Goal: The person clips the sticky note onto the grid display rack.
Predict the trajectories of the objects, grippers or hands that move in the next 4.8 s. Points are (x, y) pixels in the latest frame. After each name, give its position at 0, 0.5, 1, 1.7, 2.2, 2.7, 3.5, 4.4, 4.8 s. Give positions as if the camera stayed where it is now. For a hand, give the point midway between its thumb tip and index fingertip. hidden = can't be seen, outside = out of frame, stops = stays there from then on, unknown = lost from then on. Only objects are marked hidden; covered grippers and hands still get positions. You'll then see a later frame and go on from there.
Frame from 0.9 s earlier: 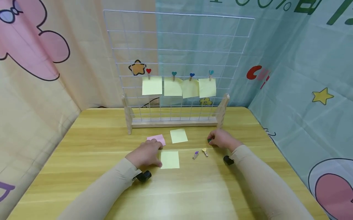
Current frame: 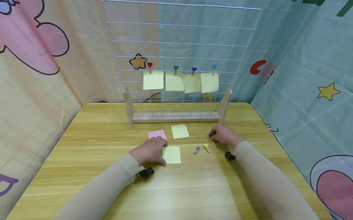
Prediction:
pale yellow sticky note: (172, 155) (173, 151) (190, 162) (191, 161) (192, 160) (193, 152) (199, 101) (227, 78) (228, 79)
dark green heart clothespin: (211, 136) (211, 136) (212, 137) (214, 137) (214, 137) (214, 134) (226, 101) (237, 71) (232, 70)
left hand: (165, 157) (167, 152) (172, 151) (186, 162) (186, 162) (186, 152) (191, 102) (220, 83) (221, 84)
right hand: (209, 138) (210, 139) (210, 140) (212, 140) (213, 141) (212, 136) (227, 100) (239, 69) (234, 68)

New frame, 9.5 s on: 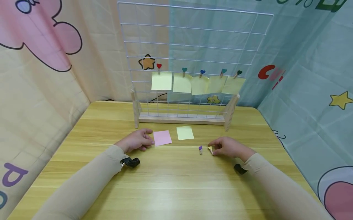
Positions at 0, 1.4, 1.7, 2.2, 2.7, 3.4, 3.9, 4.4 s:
left hand: (152, 138) (154, 136) (156, 136) (157, 135) (157, 134) stops

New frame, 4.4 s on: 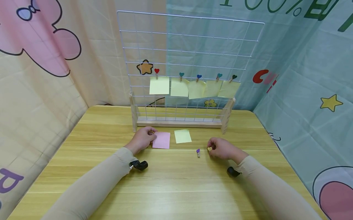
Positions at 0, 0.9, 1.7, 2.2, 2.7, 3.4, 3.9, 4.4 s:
pink sticky note: (161, 140) (161, 137) (162, 133) (163, 127) (165, 113) (170, 84) (174, 74) (172, 68)
yellow heart clothespin: (210, 149) (210, 145) (207, 139) (204, 130) (202, 116) (198, 86) (191, 68) (185, 62)
left hand: (155, 135) (155, 131) (156, 127) (156, 122) (158, 108) (161, 78) (166, 67) (163, 61)
right hand: (209, 152) (207, 147) (206, 139) (205, 131) (203, 115) (200, 85) (191, 67) (185, 60)

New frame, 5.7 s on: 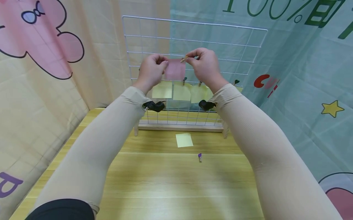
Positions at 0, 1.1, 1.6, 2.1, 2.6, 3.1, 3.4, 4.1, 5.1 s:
left hand: (167, 61) (170, 58) (170, 58) (170, 58) (169, 58) (167, 58) (164, 60) (166, 78) (172, 111)
right hand: (184, 57) (180, 52) (180, 51) (180, 50) (179, 50) (180, 53) (183, 60) (195, 83) (194, 109)

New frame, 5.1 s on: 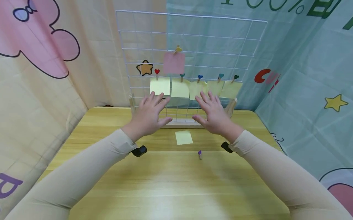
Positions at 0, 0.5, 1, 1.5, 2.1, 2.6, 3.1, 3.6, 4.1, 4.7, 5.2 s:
purple heart clothespin: (200, 155) (200, 155) (200, 155) (200, 155) (199, 155) (189, 165) (189, 165) (190, 166) (192, 165) (193, 155) (193, 151)
left hand: (170, 108) (172, 119) (175, 133) (176, 139) (177, 144) (177, 144) (176, 143) (176, 136) (177, 139) (178, 141) (180, 136)
right hand: (193, 107) (194, 120) (196, 132) (198, 144) (198, 151) (199, 152) (194, 157) (189, 169) (192, 167) (190, 159) (192, 154)

